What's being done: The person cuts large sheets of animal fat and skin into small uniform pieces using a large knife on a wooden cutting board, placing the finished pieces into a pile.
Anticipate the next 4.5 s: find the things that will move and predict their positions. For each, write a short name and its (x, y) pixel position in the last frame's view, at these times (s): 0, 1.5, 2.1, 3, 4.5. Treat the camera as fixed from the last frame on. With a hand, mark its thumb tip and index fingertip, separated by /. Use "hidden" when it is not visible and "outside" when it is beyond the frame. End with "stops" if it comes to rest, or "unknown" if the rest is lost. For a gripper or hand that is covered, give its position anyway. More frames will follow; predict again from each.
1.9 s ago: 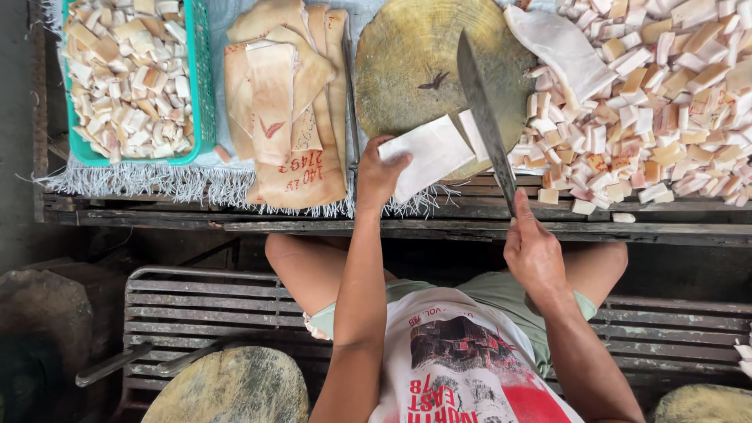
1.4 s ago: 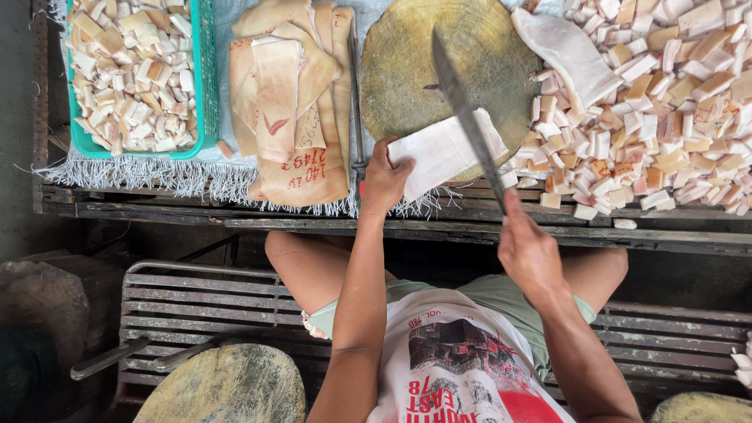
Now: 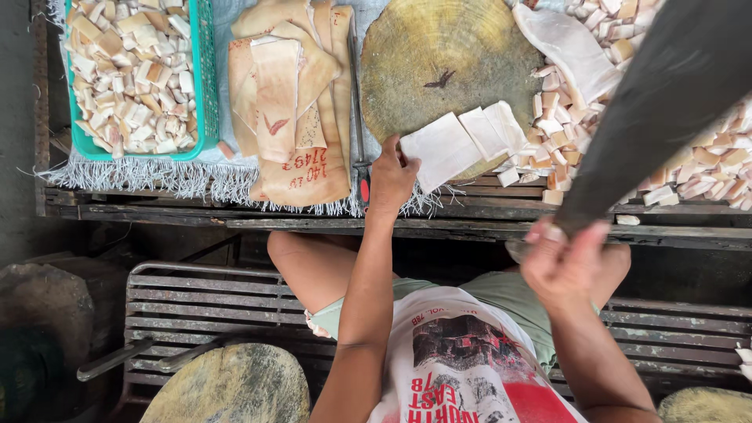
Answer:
large knife: (640, 123) (467, 166) (569, 141) (567, 133) (615, 89)
narrow white fat sheet: (441, 152) (453, 149) (507, 119) hidden hidden
left hand: (416, 160)/(396, 136) (449, 166)/(415, 144) (534, 131)/(471, 86) (521, 138)/(508, 99) (551, 106)/(546, 88)
right hand: (538, 226)/(550, 208) (497, 232)/(498, 194) (553, 214)/(578, 180) (551, 196)/(578, 164) (580, 143)/(620, 113)

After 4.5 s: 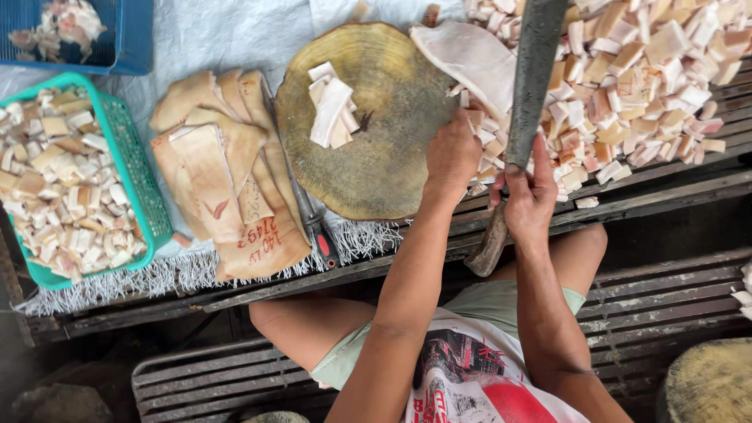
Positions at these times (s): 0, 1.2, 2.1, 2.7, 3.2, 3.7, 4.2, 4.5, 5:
large knife: (526, 112) (576, 115) (471, 147) (439, 147) (507, 129) (481, 138) (430, 182) (409, 192) (524, 156)
wide white fat sheet: (472, 63) (481, 65) (399, 169) (422, 176) (397, 166) (413, 163) (384, 206) (376, 212) (377, 209)
left hand: (476, 134)/(466, 118) (466, 51)/(435, 57) (379, 157)/(358, 137) (406, 184)/(394, 164) (466, 110)/(445, 74) (403, 189)/(364, 182) (360, 222)/(350, 201) (354, 230)/(342, 207) (353, 225)/(344, 204)
right hand: (511, 169)/(539, 132) (551, 182)/(579, 148) (482, 216)/(493, 177) (451, 204)/(457, 166) (501, 199)/(523, 159) (493, 214)/(501, 172) (478, 251)/(473, 221) (471, 255)/(459, 225) (489, 260)/(486, 237)

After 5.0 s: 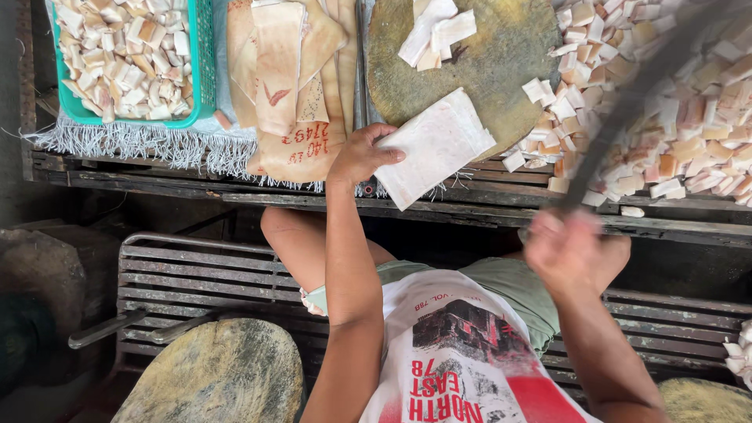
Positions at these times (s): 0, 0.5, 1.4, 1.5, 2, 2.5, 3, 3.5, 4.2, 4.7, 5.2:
large knife: (617, 123) (498, 137) (466, 138) (473, 141) (458, 143) (538, 134) (466, 130) (490, 124) (446, 140) (450, 138) (536, 125)
left hand: (401, 156)/(398, 135) (415, 143)/(409, 127) (407, 155)/(396, 150) (406, 154)/(395, 153) (412, 164)/(395, 157) (413, 161)/(394, 154) (421, 147)/(407, 140) (419, 152)/(407, 145) (423, 148)/(402, 135) (419, 147)/(392, 128) (461, 117)/(447, 107)
right hand: (533, 222)/(543, 196) (521, 226)/(529, 190) (505, 224)/(504, 186) (509, 227)/(510, 189) (493, 228)/(493, 193) (507, 221)/(510, 189) (498, 208)/(499, 174) (515, 218)/(528, 188) (490, 219)/(486, 184) (493, 218)/(493, 182) (533, 205)/(552, 168)

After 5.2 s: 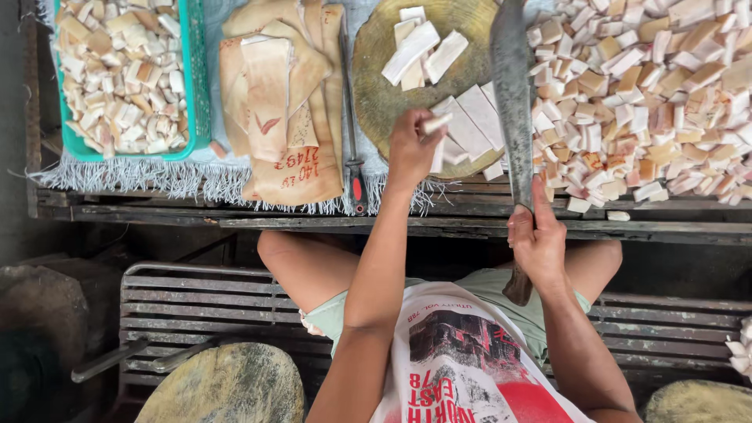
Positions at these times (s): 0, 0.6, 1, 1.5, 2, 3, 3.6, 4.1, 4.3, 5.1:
large knife: (517, 135) (507, 141) (504, 145) (494, 144) (496, 96) (559, 113) (561, 114) (567, 117) (570, 119) (531, 135)
long white fat strip: (452, 152) (452, 152) (452, 152) (452, 152) (452, 152) (452, 152) (452, 152) (452, 152) (578, 75) (493, 160)
flat white fat strip: hidden hidden hidden hidden (482, 87) (482, 87) (489, 71) (407, 37) stops
bunch of white fat strips: (451, 132) (450, 126) (466, 119) (461, 119) (407, 41) (396, 42) (381, 51) stops
left hand: (445, 131)/(431, 122) (451, 133)/(399, 102) (459, 131)/(426, 87) (472, 115)/(436, 85) (430, 33)/outside (425, 45)/(418, 26) (480, 95)/(471, 65) (470, 85)/(498, 56) (490, 109)/(527, 79) (433, 182)/(442, 164)
right hand: (520, 213)/(536, 176) (510, 201)/(524, 168) (508, 197)/(519, 164) (496, 197)/(508, 163) (490, 158)/(509, 119) (539, 174)/(566, 138) (538, 170)/(566, 138) (546, 175)/(574, 142) (547, 180)/(577, 147) (533, 235)/(551, 202)

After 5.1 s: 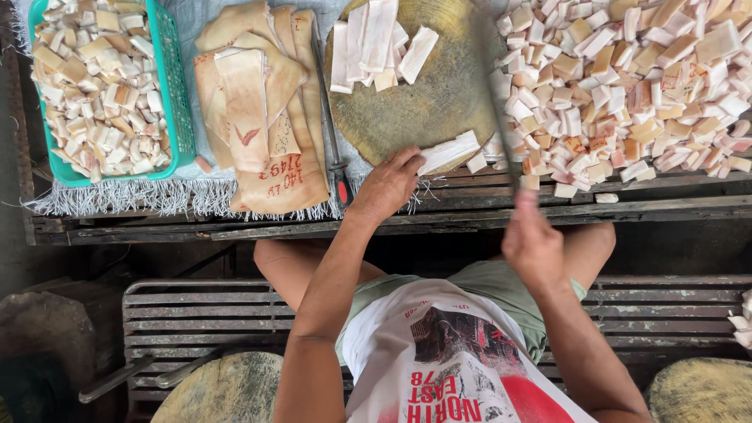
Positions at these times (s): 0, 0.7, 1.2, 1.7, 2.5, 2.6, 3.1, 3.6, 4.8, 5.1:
large knife: (502, 123) (464, 155) (453, 160) (447, 162) (526, 139) (520, 146) (549, 118) (518, 127) (452, 174) (514, 140)
long white fat strip: (447, 153) (436, 166) (433, 167) (428, 167) hidden hidden hidden hidden hidden hidden
short white fat strip: (418, 54) (418, 54) (418, 54) (418, 54) (417, 53) (424, 58) (445, 146) (443, 158) hidden hidden
left hand: (414, 179)/(420, 161) (408, 181)/(420, 164) (413, 179)/(421, 165) (412, 176)/(419, 166) (433, 75)/(412, 45) (428, 79)/(420, 53) (426, 174)/(433, 147) (420, 174)/(429, 160) (381, 100)/(362, 77) (392, 79)/(372, 52)
right hand: (516, 222)/(528, 187) (503, 231)/(503, 194) (497, 235)/(494, 197) (495, 240)/(493, 201) (536, 206)/(546, 175) (530, 212)/(541, 181) (545, 216)/(567, 186) (530, 227)/(546, 195) (496, 240)/(495, 205) (527, 206)/(536, 175)

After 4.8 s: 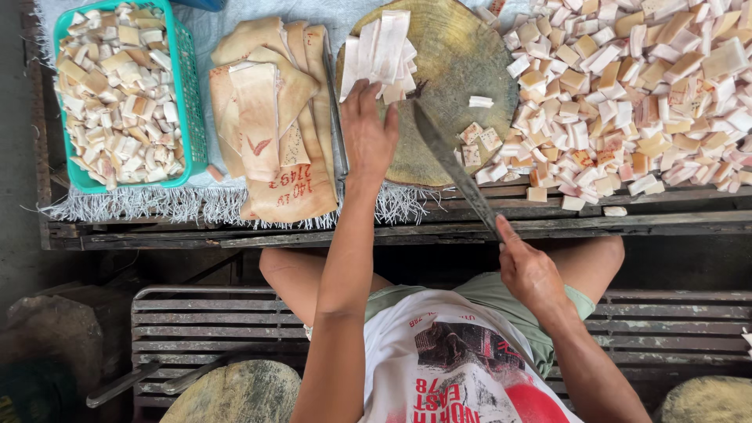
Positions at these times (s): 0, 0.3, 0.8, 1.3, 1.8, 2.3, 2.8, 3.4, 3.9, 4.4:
large knife: (463, 182) (526, 149) (532, 142) (581, 128) (538, 139) (550, 135) (543, 142) (516, 144) (491, 138) (469, 183)
flat white fat strip: (389, 46) (394, 47) (445, 127) (449, 156) (445, 160) (445, 161) (446, 162) (440, 164) (437, 165) hidden
left hand: (393, 108)/(375, 85) (405, 87)/(386, 60) (427, 149)/(426, 137) (404, 183)/(422, 169) (418, 191)/(433, 168) (411, 183)/(423, 167) (413, 185)/(429, 168) (416, 185)/(427, 167) (412, 176)/(422, 165) (386, 124)/(378, 108)
right hand: (506, 249)/(505, 214) (538, 216)/(548, 185) (532, 220)/(550, 186) (557, 234)/(585, 211) (546, 229)/(564, 194) (545, 234)/(573, 213) (545, 238)/(564, 209) (520, 237)/(543, 210) (511, 238)/(527, 217) (506, 260)/(509, 224)

